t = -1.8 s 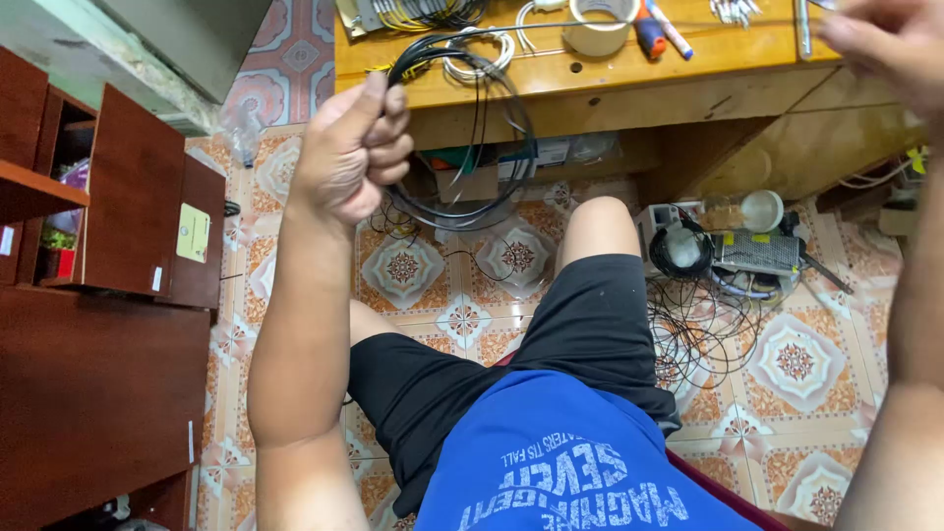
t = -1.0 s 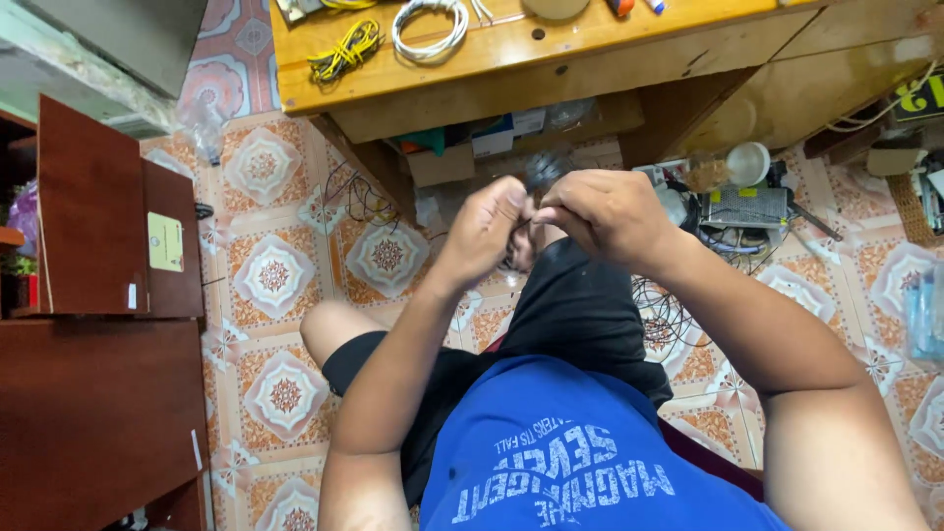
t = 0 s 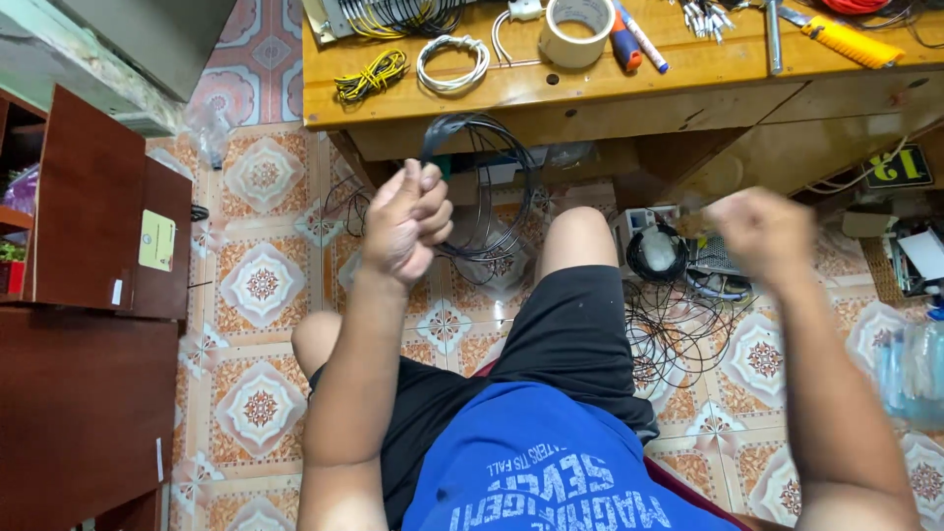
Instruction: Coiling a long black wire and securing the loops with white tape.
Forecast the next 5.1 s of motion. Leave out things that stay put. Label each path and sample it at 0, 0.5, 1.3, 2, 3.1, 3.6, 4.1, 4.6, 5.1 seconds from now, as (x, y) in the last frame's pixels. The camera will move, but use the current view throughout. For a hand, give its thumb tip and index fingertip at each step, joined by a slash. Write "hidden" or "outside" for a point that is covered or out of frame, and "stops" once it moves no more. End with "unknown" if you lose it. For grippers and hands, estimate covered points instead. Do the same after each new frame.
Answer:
long black wire coil: (478, 187) (542, 221) (549, 199) (484, 273) (475, 194) (568, 287) (524, 274) (448, 193) (546, 237)
left hand: (412, 160)/(428, 186) (521, 203)/(527, 231) (474, 170)/(491, 197) (467, 234)/(459, 257) (438, 195)/(452, 220) (509, 258)/(513, 289) (447, 241)/(457, 260) (362, 187)/(383, 217) (521, 230)/(532, 263)
right hand: (714, 209)/(714, 212) (564, 254)/(571, 259) (595, 161)/(603, 184) (813, 107)/(825, 98) (581, 302)/(588, 300) (578, 201)/(597, 193) (666, 138)/(666, 133) (691, 224)/(693, 227) (551, 281)/(579, 281)

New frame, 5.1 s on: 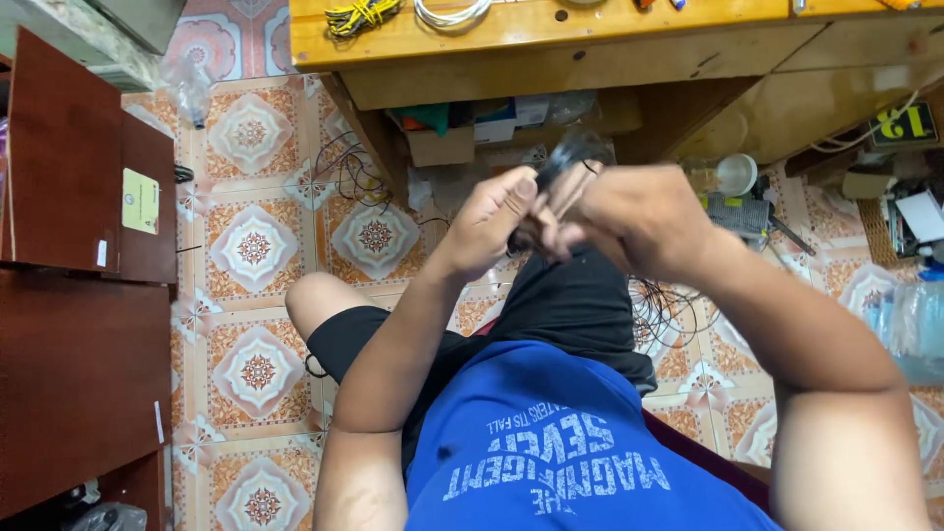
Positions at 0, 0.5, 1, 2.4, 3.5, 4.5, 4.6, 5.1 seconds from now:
long black wire coil: (561, 184) (584, 212) (450, 169) (543, 233) (516, 240) (563, 193) (546, 230) (583, 227)
left hand: (534, 178)/(544, 213) (525, 177)/(528, 212) (344, 145)/(357, 180) (530, 193)/(540, 231) (436, 194)/(433, 225) (544, 176)/(553, 210) (547, 196)/(553, 228) (525, 195)/(527, 226)
right hand: (566, 230)/(594, 231) (574, 118)/(598, 117) (790, 70)/(791, 75) (552, 215)/(578, 206) (810, 20)/(817, 18) (579, 229)/(587, 219) (586, 187)/(605, 188) (640, 94)/(657, 79)

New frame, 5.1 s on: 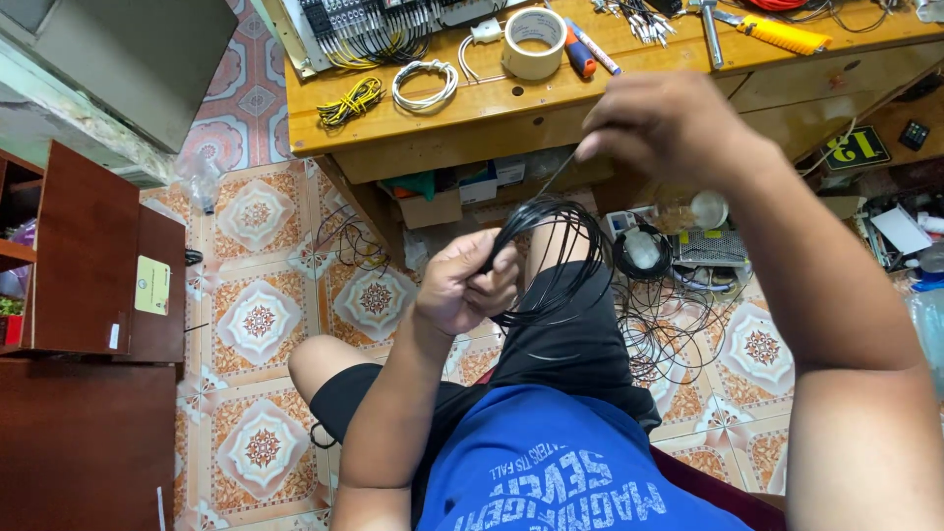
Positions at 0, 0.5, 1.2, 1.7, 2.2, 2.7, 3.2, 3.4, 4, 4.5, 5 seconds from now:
long black wire coil: (549, 265) (492, 219) (478, 197) (526, 221) (551, 273) (494, 254) (473, 223) (448, 194) (508, 222) (552, 238) (545, 211)
left hand: (492, 242)/(497, 269) (408, 181)/(419, 210) (442, 179)/(461, 206) (514, 220)/(520, 251) (509, 259)/(510, 288) (418, 223)/(424, 256) (383, 193)/(395, 223) (364, 180)/(384, 206) (487, 208)/(497, 239) (492, 212)/(499, 246) (468, 209)/(497, 230)

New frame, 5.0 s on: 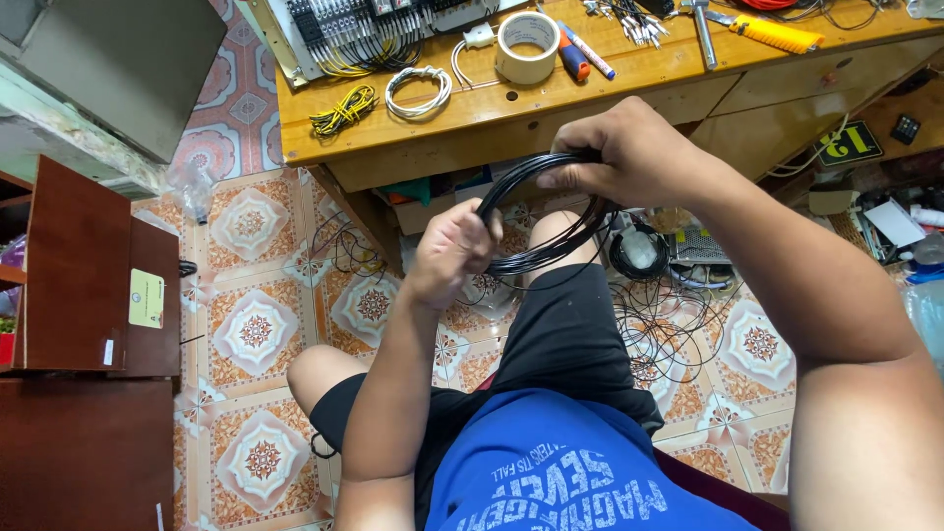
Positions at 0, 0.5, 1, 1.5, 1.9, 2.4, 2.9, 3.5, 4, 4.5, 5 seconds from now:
long black wire coil: (546, 214) (507, 244) (443, 196) (519, 236) (559, 281) (438, 237) (414, 189) (553, 269) (457, 245) (463, 211) (522, 248)
left hand: (468, 215)/(497, 234) (414, 212)/(429, 246) (366, 195)/(395, 218) (497, 225)/(512, 256) (501, 252)/(501, 284) (337, 218)/(349, 249) (346, 192)/(380, 212) (490, 243)/(505, 278) (351, 219)/(365, 255) (406, 200)/(434, 224) (503, 241)/(526, 261)
right hand: (545, 184)/(570, 170) (750, 39)/(753, 38) (691, 206)/(692, 207) (528, 257)/(547, 253) (581, 177)/(592, 168) (710, 135)/(711, 136) (608, 283)/(625, 277) (519, 213)/(539, 196) (718, 105)/(721, 111) (580, 288)/(593, 295) (509, 275)/(527, 255)

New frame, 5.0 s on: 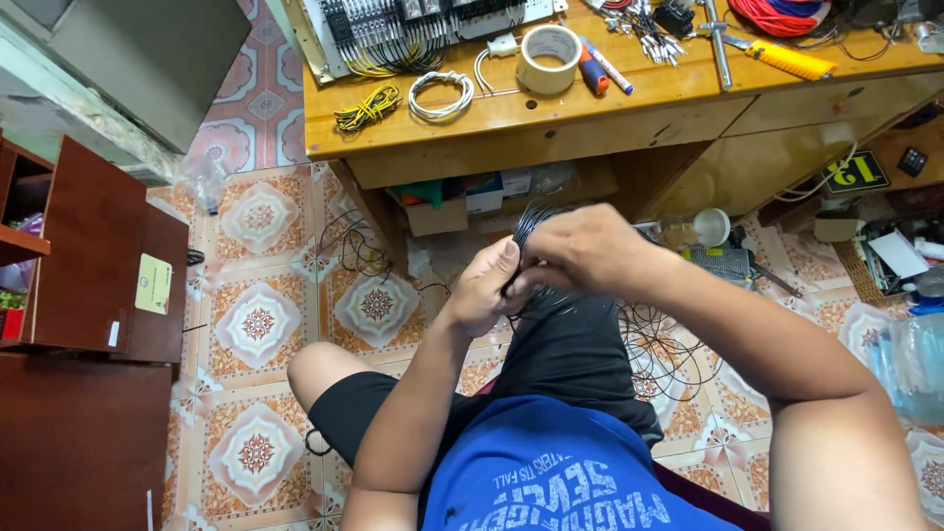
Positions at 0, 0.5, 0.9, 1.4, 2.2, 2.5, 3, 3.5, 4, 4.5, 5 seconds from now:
long black wire coil: (534, 251) (519, 273) (472, 213) (523, 256) (471, 245) (467, 203) (524, 252) (563, 316) (470, 230) (485, 217) (563, 301)
left hand: (516, 243)/(537, 264) (437, 250)/(445, 282) (398, 199)/(420, 227) (515, 252)/(535, 271) (377, 212)/(393, 244) (382, 182)/(405, 207) (514, 232)/(525, 258) (510, 289)/(516, 312) (378, 204)/(396, 233) (486, 219)/(501, 247) (518, 285)/(515, 317)
right hand: (520, 276)/(539, 258) (720, 103)/(724, 110) (633, 249)/(636, 258) (528, 277)/(552, 272) (728, 117)/(727, 120) (655, 209)/(661, 220) (529, 291)/(534, 279) (633, 165)/(645, 166) (700, 198)/(702, 198) (535, 316)/(553, 310) (572, 225)/(586, 216)

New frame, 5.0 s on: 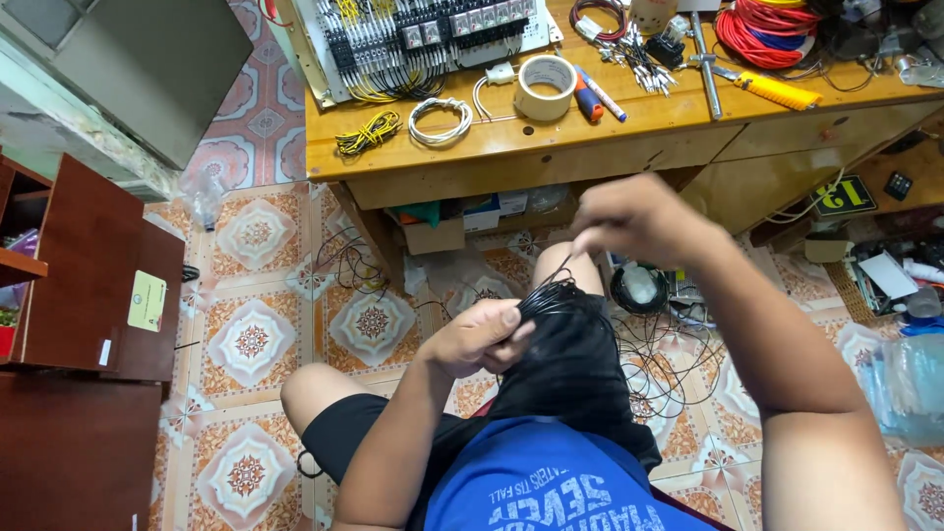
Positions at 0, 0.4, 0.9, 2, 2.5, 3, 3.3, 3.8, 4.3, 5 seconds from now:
long black wire coil: (561, 324) (487, 307) (443, 239) (506, 308) (443, 230) (548, 306) (533, 322) (445, 254) (466, 240) (545, 335)
left hand: (516, 308)/(513, 340) (396, 277)/(405, 313) (407, 232)/(430, 249) (429, 314)/(424, 319) (402, 226)/(427, 239) (506, 287)/(529, 306) (454, 299)/(462, 324) (346, 245)/(367, 263) (466, 238)/(483, 263) (473, 318)/(474, 345)
right hand: (570, 250)/(583, 241) (712, 168)/(711, 172) (580, 334)/(597, 336) (665, 158)/(663, 165) (593, 300)/(604, 307) (515, 274)/(534, 260) (597, 178)/(600, 183) (653, 217)/(654, 220) (551, 331)/(566, 326) (637, 174)/(650, 185)

